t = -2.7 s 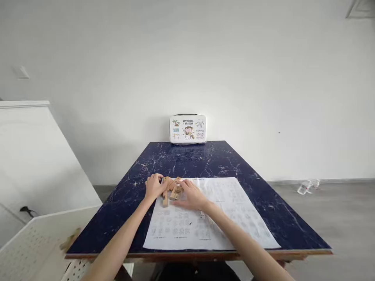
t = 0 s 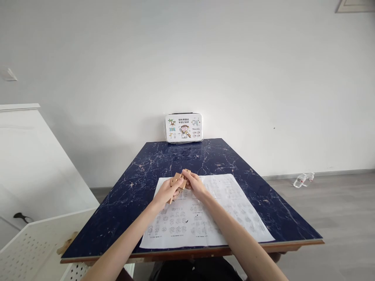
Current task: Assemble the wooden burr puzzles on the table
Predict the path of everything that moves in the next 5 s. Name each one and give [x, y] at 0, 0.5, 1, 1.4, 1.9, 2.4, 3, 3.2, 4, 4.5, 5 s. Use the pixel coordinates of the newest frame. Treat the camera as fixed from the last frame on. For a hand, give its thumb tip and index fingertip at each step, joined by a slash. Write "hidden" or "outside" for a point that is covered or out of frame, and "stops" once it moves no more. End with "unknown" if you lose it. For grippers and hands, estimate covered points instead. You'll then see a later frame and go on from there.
flat brown wooden piece with a side notch: [186, 181] [190, 177] [196, 173] [197, 170] [198, 171] [198, 171] [195, 173] [196, 173] [198, 175] [196, 184] [193, 194]
flat brown wooden piece with a center slot: hidden [176, 192] [192, 188] [182, 176] [188, 180] [189, 194] [189, 194] [189, 194] [187, 202] [187, 207] [187, 207]
flat tan wooden piece with a side notch: [178, 180] [174, 195] [189, 191] [180, 178] [186, 183] [178, 193] [179, 189] [179, 194] [186, 196] [191, 197] [181, 182]
left hand: [184, 178]/[181, 185] [184, 197]/[178, 201] [201, 192]/[193, 196] [188, 177]/[182, 183] [192, 182]/[192, 181] [188, 176]/[192, 177] [181, 171]/[188, 172] [184, 174]/[189, 175] [195, 188]/[189, 194] [195, 189]/[186, 198] [179, 172]/[179, 188]
right hand: [184, 170]/[184, 179] [191, 167]/[189, 173] [199, 163]/[196, 170] [199, 163]/[198, 169] [200, 162]/[200, 170] [200, 163]/[199, 169] [198, 162]/[194, 169] [201, 162]/[196, 169] [203, 162]/[199, 172] [189, 170]/[193, 178] [183, 180]/[187, 184]

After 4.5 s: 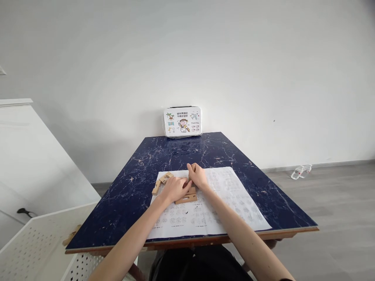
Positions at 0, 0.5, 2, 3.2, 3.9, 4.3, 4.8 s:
flat brown wooden piece with a side notch: [194, 177] [192, 187] [192, 187] [192, 187] [192, 185] [196, 185] [195, 183]
flat brown wooden piece with a center slot: [186, 199] [186, 199] [192, 171] [194, 163] [201, 162] [201, 162] [208, 160]
flat tan wooden piece with a side notch: [190, 190] [180, 176] [176, 162] [189, 167] [194, 162] [194, 162] [199, 160]
left hand: [193, 182]/[185, 191] [178, 166]/[178, 181] [180, 166]/[180, 167] [184, 169]/[186, 170] [188, 185]/[196, 179] [194, 187]/[196, 182] [191, 176]/[192, 179]
right hand: [187, 164]/[192, 172] [182, 174]/[186, 177] [190, 160]/[188, 167] [195, 157]/[190, 160] [200, 157]/[200, 158] [200, 157]/[200, 157] [206, 154]/[206, 155]

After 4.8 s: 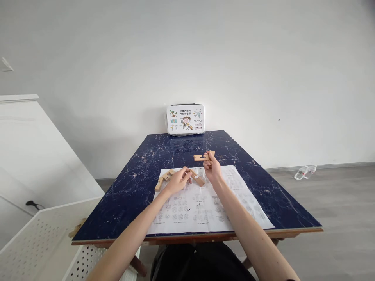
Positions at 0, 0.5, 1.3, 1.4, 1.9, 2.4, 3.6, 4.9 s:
flat brown wooden piece with a side notch: [198, 180] [185, 185] stops
flat brown wooden piece with a center slot: [210, 158] [192, 167] [195, 162] [196, 161] [196, 161] [195, 160] [192, 162] [178, 159]
flat tan wooden piece with a side notch: [202, 158] [181, 162] [187, 163] [187, 163] [186, 163] [186, 163] [186, 165] [177, 160]
left hand: [193, 173]/[194, 176] [174, 158]/[177, 162] [184, 163]/[181, 167] [185, 164]/[181, 169] [185, 165]/[184, 168] [184, 164]/[184, 166] [188, 166]/[191, 168] [173, 159]/[175, 165]
right hand: [209, 152]/[208, 153] [187, 165]/[189, 168] [197, 155]/[192, 157] [197, 155]/[192, 157] [196, 156]/[192, 156] [195, 157]/[192, 156] [191, 159]/[188, 157] [183, 172]/[186, 175]

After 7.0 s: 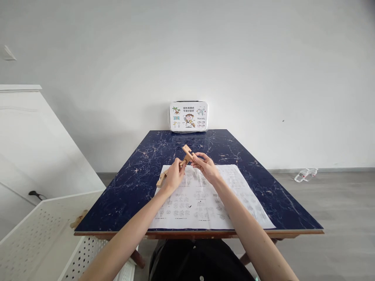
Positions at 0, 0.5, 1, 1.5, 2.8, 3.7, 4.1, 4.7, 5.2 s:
flat brown wooden piece with a side notch: [189, 153] [187, 155] [188, 154] [187, 158] [188, 159] [232, 163] stops
flat brown wooden piece with a center slot: [184, 161] [183, 161] [183, 161] [184, 158] [186, 159] [233, 163] stops
flat tan wooden piece with a side notch: [182, 164] [181, 163] [182, 163] [183, 163] [186, 160] [232, 164] stops
left hand: [187, 166]/[183, 167] [185, 165]/[182, 167] [184, 166]/[183, 167] [185, 166]/[184, 166] [187, 166]/[181, 159] [191, 172]/[188, 165] [192, 173]/[192, 170] [181, 169]/[179, 162] [180, 171]/[170, 162]
right hand: [195, 158]/[195, 156] [194, 158]/[195, 158] [193, 159]/[193, 161] [190, 161]/[192, 162] [191, 159]/[190, 162] [226, 155]/[221, 160] [201, 157]/[200, 162] [188, 165]/[189, 172] [188, 166]/[189, 173]

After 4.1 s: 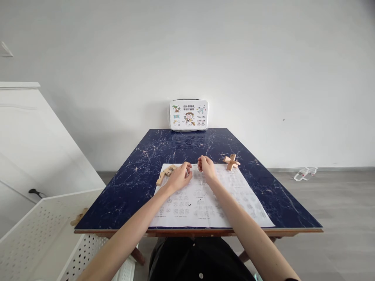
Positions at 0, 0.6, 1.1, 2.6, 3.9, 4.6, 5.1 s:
pale notched wooden bar: [160, 179] [160, 179] hidden hidden [175, 172] [171, 162] [168, 163]
pale notched wooden bar: [168, 170] hidden hidden [185, 176] [184, 176] stops
left hand: [192, 172]/[192, 169] [181, 168]/[179, 161] [180, 169]/[170, 161] [179, 164]/[180, 166] [176, 161]/[178, 167] [171, 161]/[175, 164] [168, 159]/[173, 161]
right hand: [201, 156]/[200, 161] [187, 164]/[188, 171] [188, 164]/[189, 171] [189, 165]/[188, 167] [186, 168]/[184, 169] [183, 174]/[184, 170] [186, 165]/[185, 169]

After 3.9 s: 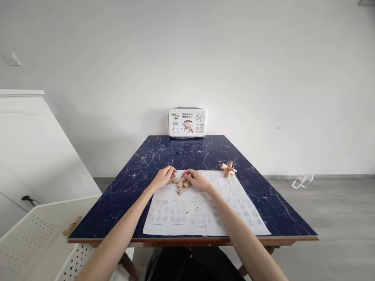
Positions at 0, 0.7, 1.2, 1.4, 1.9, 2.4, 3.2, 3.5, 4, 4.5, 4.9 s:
pale notched wooden bar: [173, 179] [171, 168] [167, 170] [167, 169] [164, 169] [164, 170] [176, 169] [178, 170] [176, 169] stops
pale notched wooden bar: [183, 183] [182, 180] [182, 180] [182, 179] [183, 179] [183, 179] [182, 171] [181, 171] [177, 172] [175, 173] [174, 174]
left hand: [175, 168]/[177, 174] [171, 168]/[174, 170] [167, 166]/[172, 167] [168, 166]/[171, 169] [165, 165]/[167, 169] [166, 166]/[167, 170] [179, 174]/[182, 168] [180, 176]/[182, 168] [180, 175]/[181, 170] stops
right hand: [185, 175]/[183, 176] [181, 181]/[183, 177] [185, 172]/[184, 176] [186, 173]/[185, 173] [189, 181]/[182, 177] [184, 186]/[182, 181] [186, 169]/[182, 166] [187, 168]/[183, 165] [183, 171]/[181, 167] stops

